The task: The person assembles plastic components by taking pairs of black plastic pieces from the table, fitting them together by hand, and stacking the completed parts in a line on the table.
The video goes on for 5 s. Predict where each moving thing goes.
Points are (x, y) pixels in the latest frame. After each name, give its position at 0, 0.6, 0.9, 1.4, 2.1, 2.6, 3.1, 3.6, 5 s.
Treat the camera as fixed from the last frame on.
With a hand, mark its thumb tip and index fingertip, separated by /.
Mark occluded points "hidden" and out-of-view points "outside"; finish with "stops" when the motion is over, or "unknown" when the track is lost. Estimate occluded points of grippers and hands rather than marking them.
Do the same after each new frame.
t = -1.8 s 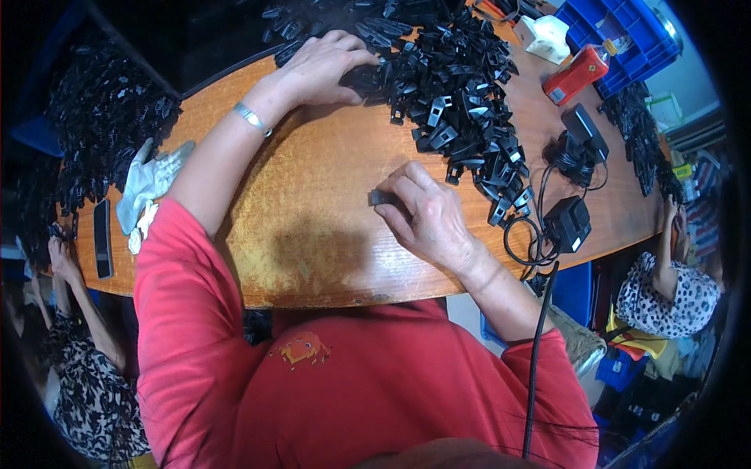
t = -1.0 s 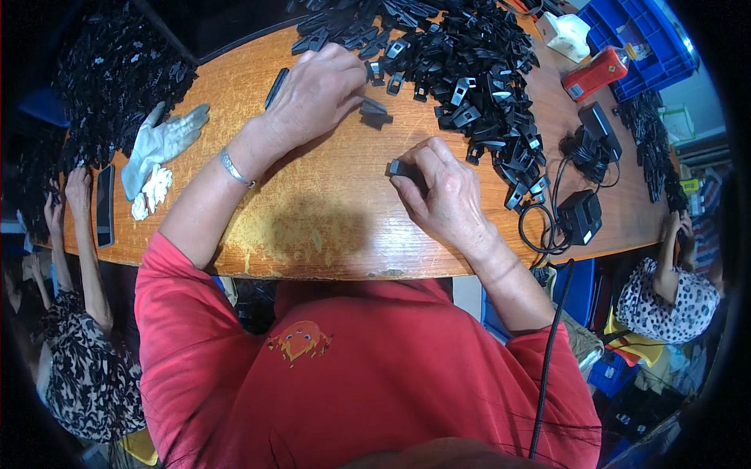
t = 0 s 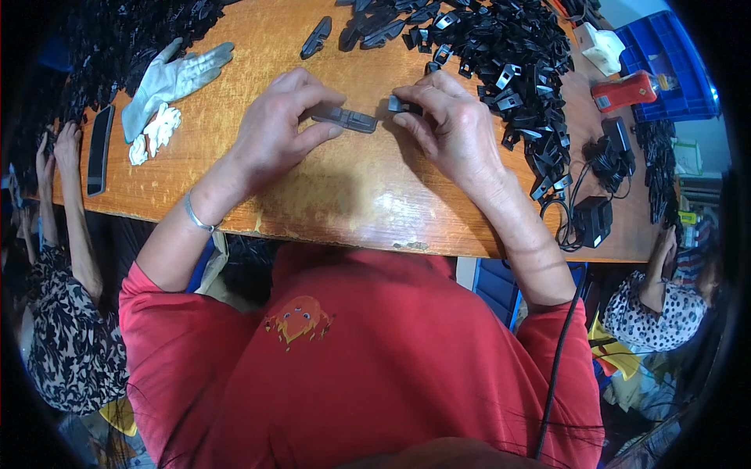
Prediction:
long black plastic clip piece: (344, 118) (336, 114) (344, 170) stops
short black plastic clip piece: (402, 104) (356, 113) (371, 186) stops
long black plastic clip piece: (316, 38) (316, 38) (316, 38) (320, 48) (367, 109) (358, 112) (357, 146) stops
short black plastic clip piece: (442, 86) (442, 86) (439, 85) (434, 85) (400, 111) (379, 113) (388, 148) stops
long black plastic clip piece: hidden hidden hidden hidden hidden hidden hidden (356, 74) (369, 93)
short black plastic clip piece: hidden hidden hidden hidden hidden hidden hidden (417, 60) (405, 88)
left hand: (332, 127)/(336, 105) (340, 128)/(338, 116) (334, 95)/(328, 78) (327, 44)/(322, 37) (351, 113)/(345, 100) (355, 117)/(353, 105) (366, 38)/(347, 33) (348, 84)/(343, 64) (362, 100)/(354, 89)
right hand: (401, 120)/(402, 98) (359, 131)/(359, 109) (405, 106)/(420, 89) (422, 96)/(422, 71) (404, 127)/(408, 110) (387, 127)/(393, 112) (406, 51)/(416, 32) (430, 59)/(428, 48) (412, 95)/(409, 79)

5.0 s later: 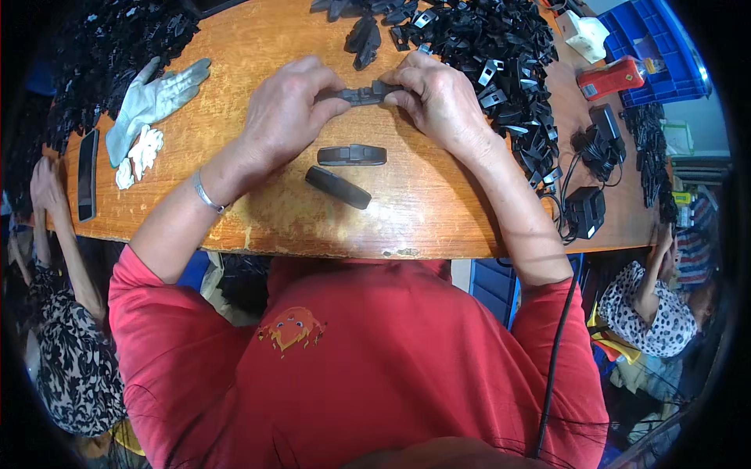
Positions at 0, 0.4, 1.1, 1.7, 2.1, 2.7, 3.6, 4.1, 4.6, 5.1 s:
long black plastic clip piece: (349, 96) (353, 109) (356, 128) stops
short black plastic clip piece: (385, 89) (374, 109) (386, 131) stops
long black plastic clip piece: hidden hidden (369, 56) (363, 88) (360, 86) (356, 92) (353, 110) stops
short black plastic clip piece: hidden hidden hidden (432, 77) (392, 83) (376, 93) (383, 112) stops
long black plastic clip piece: hidden hidden hidden (365, 22) (365, 22) (365, 22) (368, 51) (355, 66) (354, 68) (341, 93)
short black plastic clip piece: hidden hidden hidden hidden hidden hidden (429, 72) (386, 68) (374, 69) (370, 94)
left hand: (342, 104)/(333, 94) (350, 115)/(346, 101) (362, 53)/(365, 29) (346, 90)/(342, 77) (347, 90)/(342, 77) (352, 100)/(349, 88) (363, 40)/(360, 31) (349, 74)/(344, 56) (348, 74)/(339, 63) outside
right hand: (393, 96)/(389, 79) (381, 119)/(381, 102) (423, 61)/(436, 48) (429, 83)/(433, 69) (395, 93)/(397, 72) (379, 106)/(383, 89) (408, 80)/(416, 62) (386, 80)/(395, 61) (373, 81)/(379, 64) (367, 19)/(358, 11)

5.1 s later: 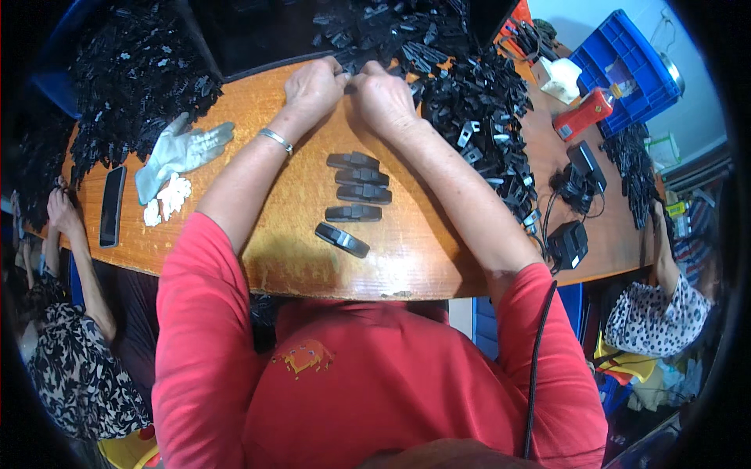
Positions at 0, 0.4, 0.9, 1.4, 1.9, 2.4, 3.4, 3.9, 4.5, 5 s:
long black plastic clip piece: hidden (339, 98) (358, 140) (363, 141) (358, 154) stops
short black plastic clip piece: hidden hidden (400, 141) (387, 138) (381, 158) stops
long black plastic clip piece: hidden hidden hidden hidden hidden (368, 108) (359, 130) (361, 128) (358, 143) (358, 143)
short black plastic clip piece: hidden hidden hidden hidden hidden hidden (382, 129) (376, 129) (379, 148) (379, 148)
left hand: (346, 76)/(335, 74) (335, 104)/(324, 95) (344, 137)/(342, 122) (350, 142)/(346, 131) (370, 115)/(372, 105) (354, 106)/(353, 102) (351, 134)/(348, 122) (356, 133)/(353, 123) (390, 72)/(391, 68) (365, 87)/(371, 71)
right hand: (364, 96)/(356, 88) (368, 110)/(368, 104) (401, 140)/(406, 124) (385, 140)/(389, 126) (394, 121)/(398, 110) (399, 119)/(400, 107) (386, 136)/(390, 122) (377, 135)/(379, 124) (410, 96)/(412, 94) (415, 96)/(410, 84)

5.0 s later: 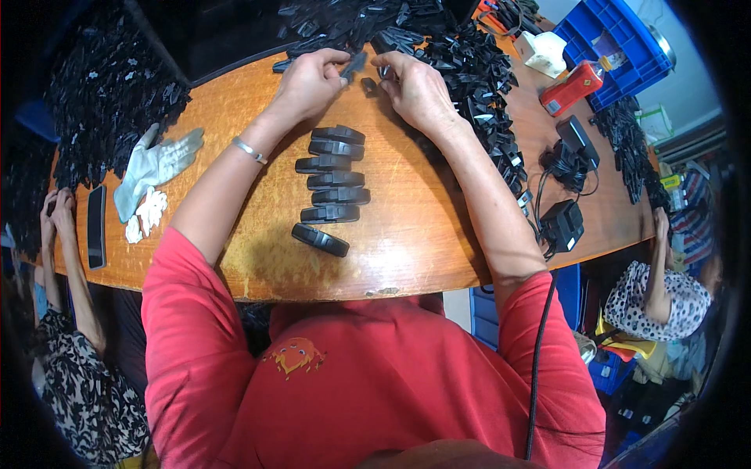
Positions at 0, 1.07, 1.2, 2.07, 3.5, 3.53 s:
long black plastic clip piece: (353, 66) (351, 96) (351, 95) (335, 109) (326, 129) (326, 129)
short black plastic clip piece: (385, 73) hidden hidden (362, 104) (350, 129) (350, 129)
short black plastic clip piece: (370, 87) (370, 87) (370, 87) (370, 87) (337, 92) (336, 92)
left hand: (334, 76)/(340, 59) (352, 112)/(353, 103) (340, 107)/(341, 98) (324, 114)/(320, 102) (310, 105)/(308, 92) (309, 104)/(307, 91)
right hand: (386, 80)/(381, 68) (363, 87)/(356, 80) (363, 89)/(356, 80) (359, 114)/(365, 98) (343, 105)/(346, 88) (341, 104)/(344, 87)

